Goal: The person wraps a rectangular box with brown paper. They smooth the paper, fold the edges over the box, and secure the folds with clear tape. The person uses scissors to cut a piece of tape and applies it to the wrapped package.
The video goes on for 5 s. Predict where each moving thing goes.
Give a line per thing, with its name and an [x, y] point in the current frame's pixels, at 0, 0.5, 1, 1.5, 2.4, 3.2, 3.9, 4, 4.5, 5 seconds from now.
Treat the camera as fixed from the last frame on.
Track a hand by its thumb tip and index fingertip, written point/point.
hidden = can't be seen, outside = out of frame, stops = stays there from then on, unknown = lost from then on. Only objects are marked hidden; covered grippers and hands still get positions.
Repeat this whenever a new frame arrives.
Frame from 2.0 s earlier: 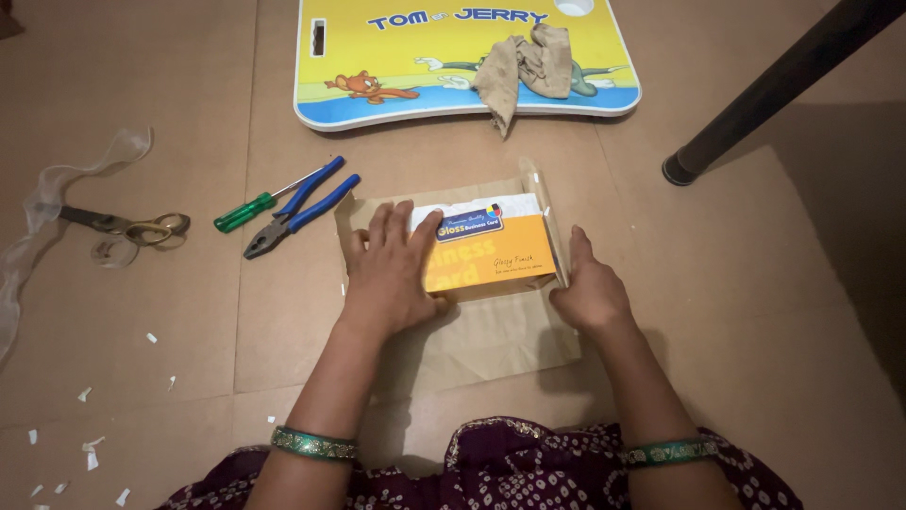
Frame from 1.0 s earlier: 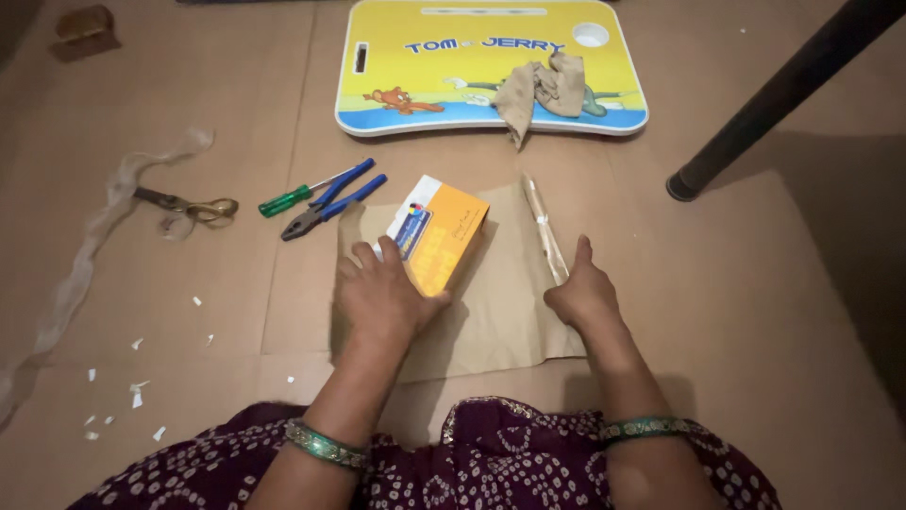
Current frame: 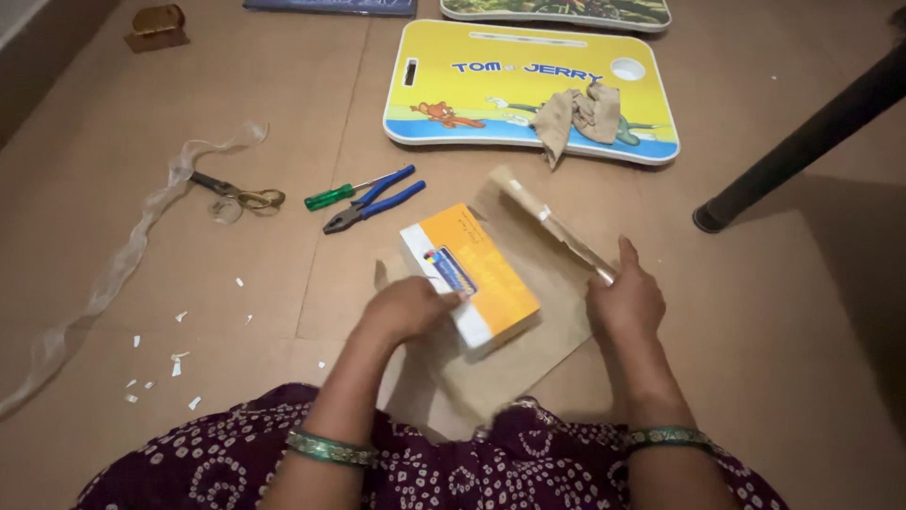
orange and white business card box: [469, 279] [482, 289] [489, 282] [477, 276] [478, 286] [487, 298] [491, 299] [490, 298] [489, 296] [498, 293]
sheet of brown wrapping paper: [490, 295] [499, 304] [497, 306] [492, 311] stops
left hand: [461, 300]/[436, 313] [435, 324]/[449, 305] [454, 278]/[438, 249] [399, 255]/[402, 241] [405, 292]/[389, 279] [400, 296]/[389, 276] [399, 297]/[388, 275] [395, 295]/[389, 275] [394, 268]/[398, 254] [380, 304]/[379, 285]
right hand: [594, 278]/[624, 240] [587, 263]/[598, 226] [571, 271]/[574, 251] [488, 337]/[520, 245] [491, 350]/[495, 266] [514, 367]/[508, 272] [520, 371]/[514, 273] [518, 372]/[513, 272] [498, 350]/[526, 253] [509, 357]/[504, 266]

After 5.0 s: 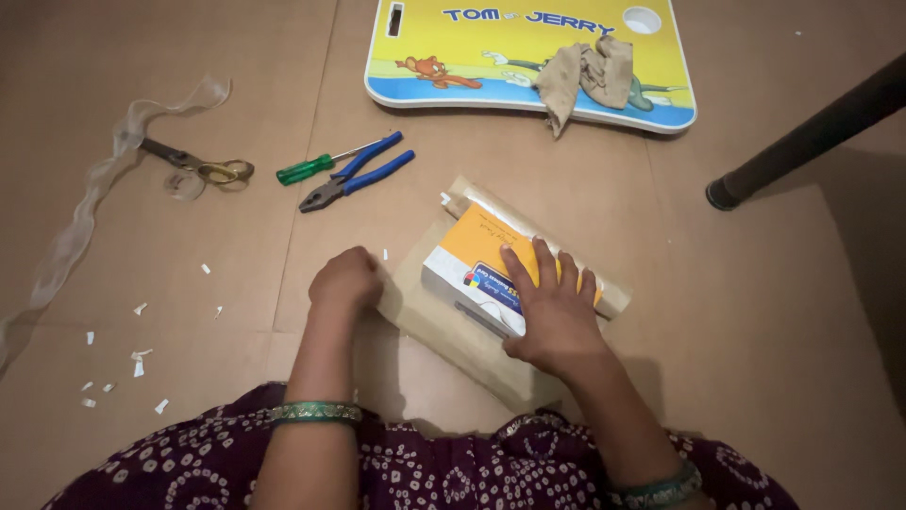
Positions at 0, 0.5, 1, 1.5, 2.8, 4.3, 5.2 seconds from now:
orange and white business card box: [501, 279] [502, 279] [507, 270] [509, 269] [513, 269] [537, 242] [535, 235]
sheet of brown wrapping paper: [497, 296] [500, 299] [503, 287] [496, 278] [519, 268] [546, 259] [539, 257]
left hand: [372, 289]/[370, 267] [394, 300]/[385, 278] [398, 304]/[391, 280] [400, 263]/[383, 247] [497, 154]/[503, 123] [518, 235]/[566, 210] [519, 260]/[548, 220]
right hand: [513, 351]/[509, 251] [517, 351]/[511, 250] [525, 338]/[509, 239] [552, 248]/[611, 196] [739, 219]/[695, 200] [577, 332]/[628, 235] [581, 320]/[629, 248]

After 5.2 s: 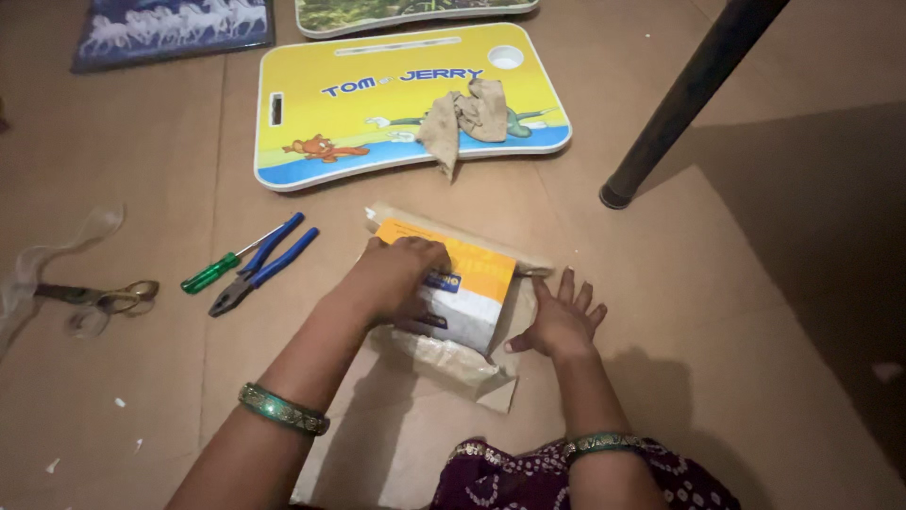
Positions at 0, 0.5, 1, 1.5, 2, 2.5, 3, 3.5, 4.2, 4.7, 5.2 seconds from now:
orange and white business card box: [436, 288] [436, 280] [456, 254] [451, 260] [410, 325] [407, 317] [408, 313] [411, 315] [408, 314] [409, 320] [406, 330]
sheet of brown wrapping paper: [446, 307] [447, 300] [459, 288] [454, 283] [427, 345] [423, 339] [420, 335] [419, 332] [416, 336] [419, 338] [411, 349]
left hand: [423, 317]/[443, 271] [423, 331]/[475, 244] [445, 292]/[497, 220] [449, 282]/[488, 225] [420, 374]/[440, 277] [412, 357]/[439, 270] [416, 358]/[440, 267] [415, 357]/[440, 269] [458, 272]/[450, 243] [416, 268]/[419, 269] [417, 295]/[421, 287]
right hand: [509, 355]/[539, 272] [509, 357]/[546, 270] [509, 357]/[549, 265] [522, 350]/[542, 263] [509, 395]/[514, 293] [521, 381]/[515, 297] [508, 308]/[534, 283] [517, 273]/[516, 274] [521, 257]/[522, 245] [523, 276]/[521, 278] [456, 307]/[449, 290]

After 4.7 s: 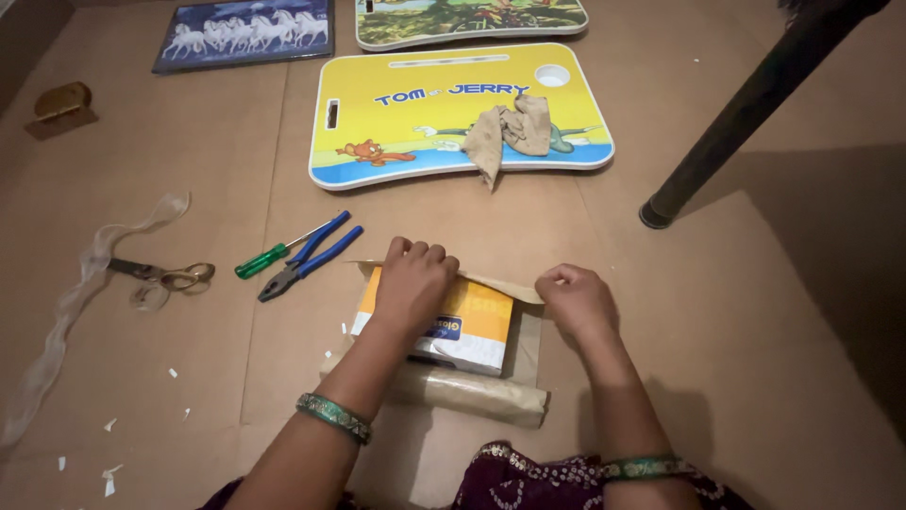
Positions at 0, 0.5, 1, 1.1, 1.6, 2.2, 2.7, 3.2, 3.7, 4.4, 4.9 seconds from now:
orange and white business card box: [432, 322] [428, 331] [429, 336] [427, 337] [426, 340] [430, 337] [426, 329] stops
sheet of brown wrapping paper: [440, 340] [434, 349] [432, 357] [430, 357] [425, 350] [424, 349] [421, 340] [422, 339] [421, 337] [427, 348] [419, 359]
left hand: [442, 273]/[445, 274] [441, 298]/[445, 291] [416, 318]/[416, 280] [405, 321]/[404, 272] [416, 327]/[424, 298] [413, 321]/[428, 296] [414, 317]/[431, 292] [413, 374]/[433, 293] [421, 365]/[434, 293] [408, 385]/[430, 366] [409, 461]/[420, 418]
right hand: [546, 289]/[543, 290] [478, 313]/[473, 296] [480, 313]/[475, 309] [480, 315]/[474, 311] [498, 314]/[482, 306] [492, 309]/[468, 292] [465, 315]/[466, 296] [467, 314]/[467, 307] [449, 354]/[464, 302] [451, 360]/[454, 287] [454, 371]/[455, 296]

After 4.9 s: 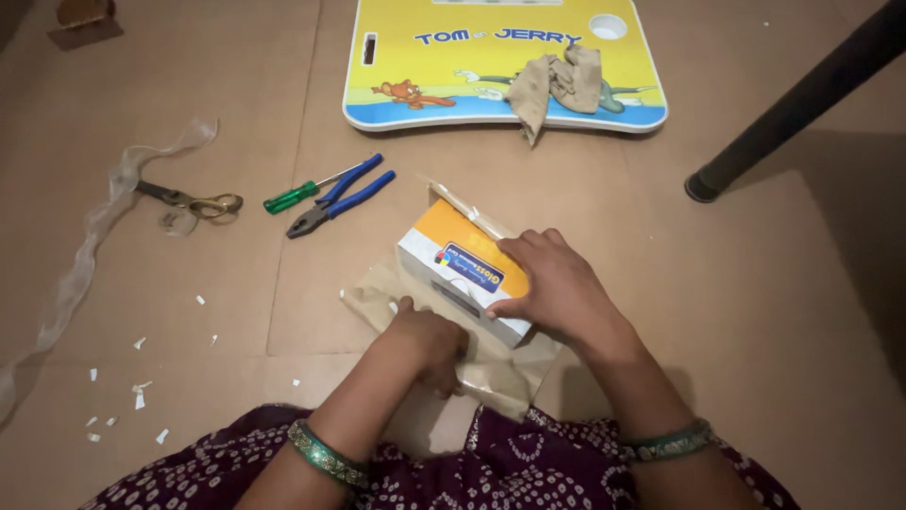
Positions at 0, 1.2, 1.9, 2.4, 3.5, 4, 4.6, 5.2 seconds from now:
sheet of brown wrapping paper: [459, 305] [486, 269] [492, 284] [486, 318] [479, 321] stops
left hand: [441, 399]/[451, 362] [493, 265]/[507, 252] [473, 251]/[485, 214] [457, 301]/[457, 258] [442, 313]/[436, 283] [437, 293]/[432, 279] [440, 287]/[432, 250] [428, 283]/[432, 257]
right hand: [495, 318]/[502, 245] [548, 226]/[517, 225] [520, 289]/[508, 229] [515, 288]/[507, 267] [515, 287]/[498, 271] [516, 290]/[499, 274] [521, 285]/[501, 273] [411, 357]/[420, 284]

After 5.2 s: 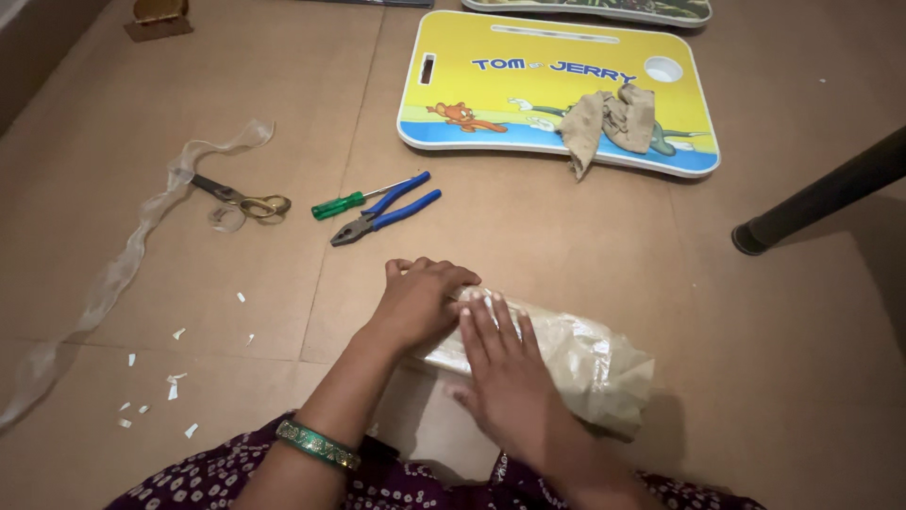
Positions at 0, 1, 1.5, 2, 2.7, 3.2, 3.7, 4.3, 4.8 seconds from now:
left hand: [469, 309]/[474, 282] [476, 314]/[472, 285] [476, 315]/[472, 284] [477, 316]/[473, 285] [477, 315]/[473, 285] [477, 314]/[473, 284] [470, 310]/[471, 284] [475, 312]/[471, 283] [435, 300]/[448, 281]
right hand: [447, 382]/[463, 310] [529, 329]/[546, 318] [533, 329]/[544, 322] [533, 328]/[543, 309] [573, 344]/[563, 316] [621, 347]/[616, 327] [440, 393]/[467, 295] [475, 342]/[513, 281] [476, 341]/[499, 284]

